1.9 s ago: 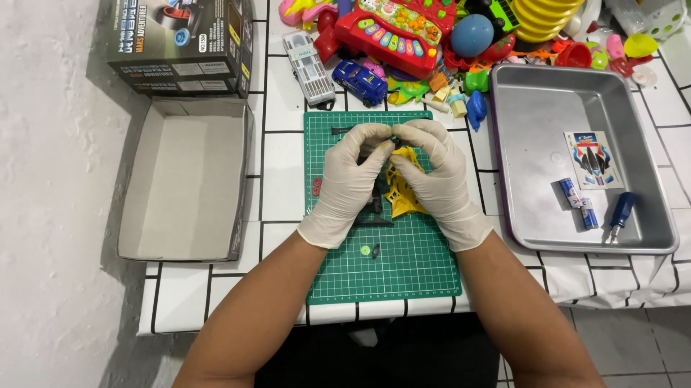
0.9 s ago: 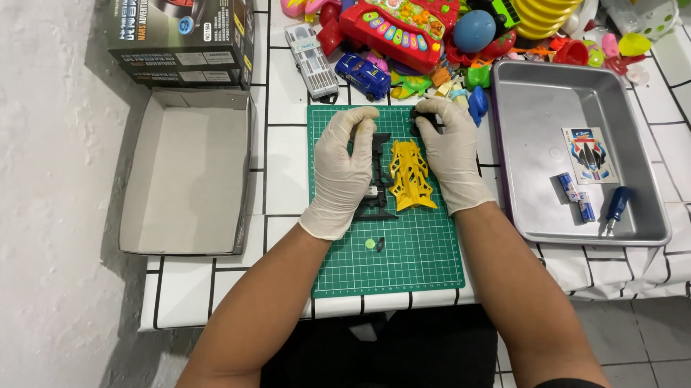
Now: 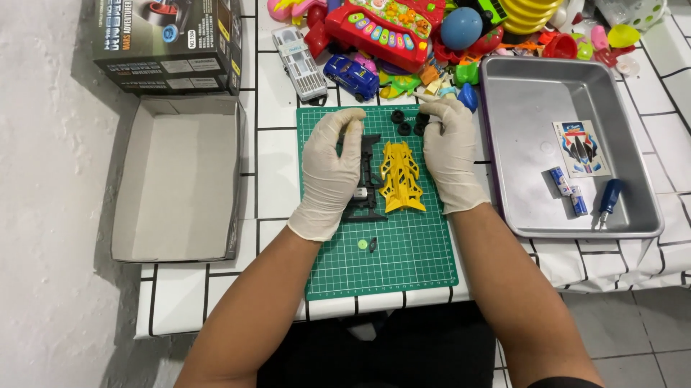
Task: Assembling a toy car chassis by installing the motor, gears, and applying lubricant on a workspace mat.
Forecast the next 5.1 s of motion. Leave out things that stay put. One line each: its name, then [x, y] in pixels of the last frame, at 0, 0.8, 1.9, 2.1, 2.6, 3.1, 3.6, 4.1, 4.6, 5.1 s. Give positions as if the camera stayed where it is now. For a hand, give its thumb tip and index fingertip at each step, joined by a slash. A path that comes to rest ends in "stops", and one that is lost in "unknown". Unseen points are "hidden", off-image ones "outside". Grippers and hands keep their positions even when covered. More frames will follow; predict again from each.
left hand: [353, 120]/[363, 111] [395, 140]/[402, 114] [392, 142]/[410, 125] [391, 142]/[408, 124] [394, 133]/[408, 109] [405, 126]/[413, 113] [403, 125]/[409, 110] [310, 128]/[325, 115] [283, 138]/[317, 112] [273, 144]/[310, 107]
right hand: [439, 124]/[421, 107] [437, 127]/[420, 111] [442, 133]/[425, 129] [440, 134]/[423, 127] [439, 131]/[424, 118] [424, 125]/[413, 112] [425, 123]/[413, 112] [450, 111]/[436, 117] [464, 109]/[442, 130] [450, 107]/[451, 145]

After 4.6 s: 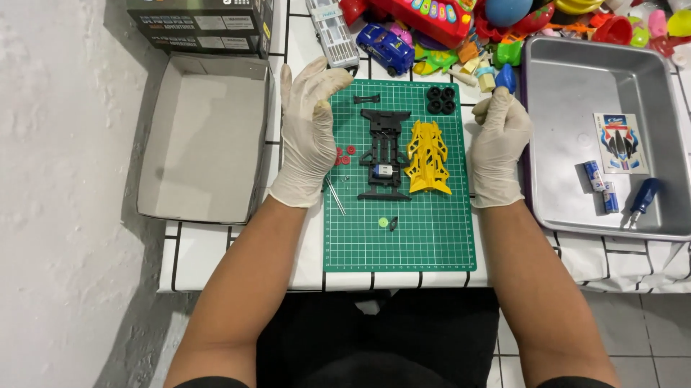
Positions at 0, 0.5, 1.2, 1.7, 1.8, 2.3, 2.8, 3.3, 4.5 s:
small red roller: [351, 150] [351, 150] [351, 150] [351, 150] [351, 150] [351, 150] [351, 150] [347, 150] [397, 119]
left hand: [319, 107]/[352, 82] [309, 112]/[346, 76] [315, 94]/[344, 82] [339, 92]/[349, 89] [339, 91]/[349, 88] [335, 87]/[347, 85] [331, 79]/[341, 80] [328, 81]/[338, 79] [394, 110]/[390, 114]
right hand: [505, 90]/[477, 112] [489, 88]/[485, 129] [493, 94]/[492, 133] [494, 94]/[486, 105] [492, 96]/[483, 104] [463, 101]/[455, 96] [421, 123]/[418, 112] [350, 151]/[349, 143] [395, 123]/[396, 108]

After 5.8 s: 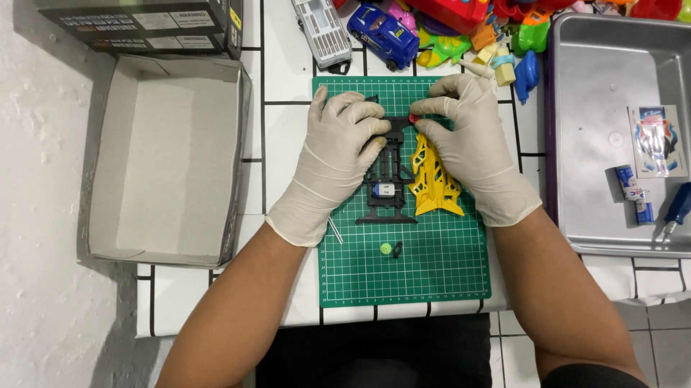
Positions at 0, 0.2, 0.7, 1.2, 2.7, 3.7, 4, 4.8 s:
left hand: [384, 139]/[390, 128] [384, 139]/[390, 128] [385, 139]/[391, 128] [355, 95]/[356, 76] [399, 137]/[402, 115] [393, 155]/[395, 121] stops
right hand: [413, 120]/[412, 109] [418, 124]/[412, 107] [449, 123]/[418, 112] [384, 154]/[401, 151] [428, 107]/[426, 105] [416, 110]/[416, 107] stops

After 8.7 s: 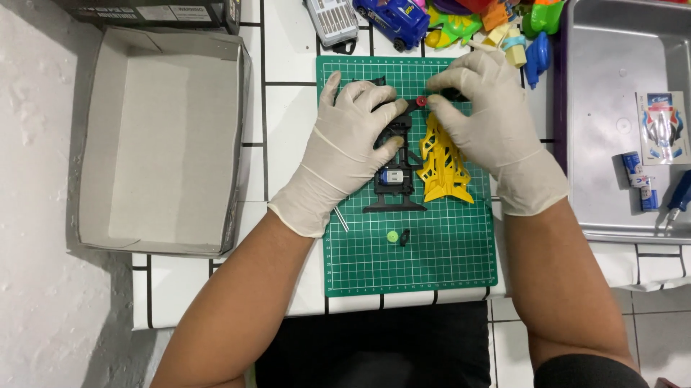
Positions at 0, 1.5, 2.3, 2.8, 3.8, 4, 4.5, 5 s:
small red roller: hidden hidden [341, 164] [404, 85] [371, 98] [363, 102] [361, 102] [358, 100]
left hand: [400, 141]/[405, 103] [405, 133]/[410, 104] [323, 57]/[330, 49] [343, 65]/[346, 57] [326, 87]/[334, 34] [321, 83]/[322, 27] [326, 80]/[324, 31] [330, 80]/[330, 32]
right hand: [427, 97]/[429, 86] [440, 87]/[430, 70] [342, 172]/[349, 154] [401, 90]/[407, 76] [370, 102]/[366, 90] [362, 104]/[358, 94] [361, 104]/[356, 94] [360, 103]/[352, 89]

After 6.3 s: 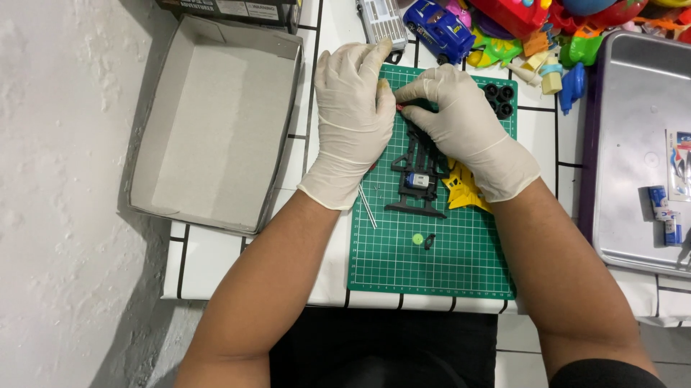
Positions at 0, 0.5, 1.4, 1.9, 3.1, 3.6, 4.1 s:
black toy car chassis: [422, 164] [422, 164] [430, 165] [431, 165] [441, 173] stops
left hand: [379, 85]/[388, 43] [416, 166]/[397, 80] [426, 166]/[399, 78] [426, 166]/[399, 82] [435, 122]/[437, 92] [440, 129]/[446, 116] [446, 135]/[466, 94]
right hand: [400, 109]/[393, 101] [407, 109]/[400, 99] [412, 113]/[410, 106] [421, 120]/[414, 92] [453, 125]/[416, 114] [458, 159]/[412, 136] [449, 165]/[407, 138]

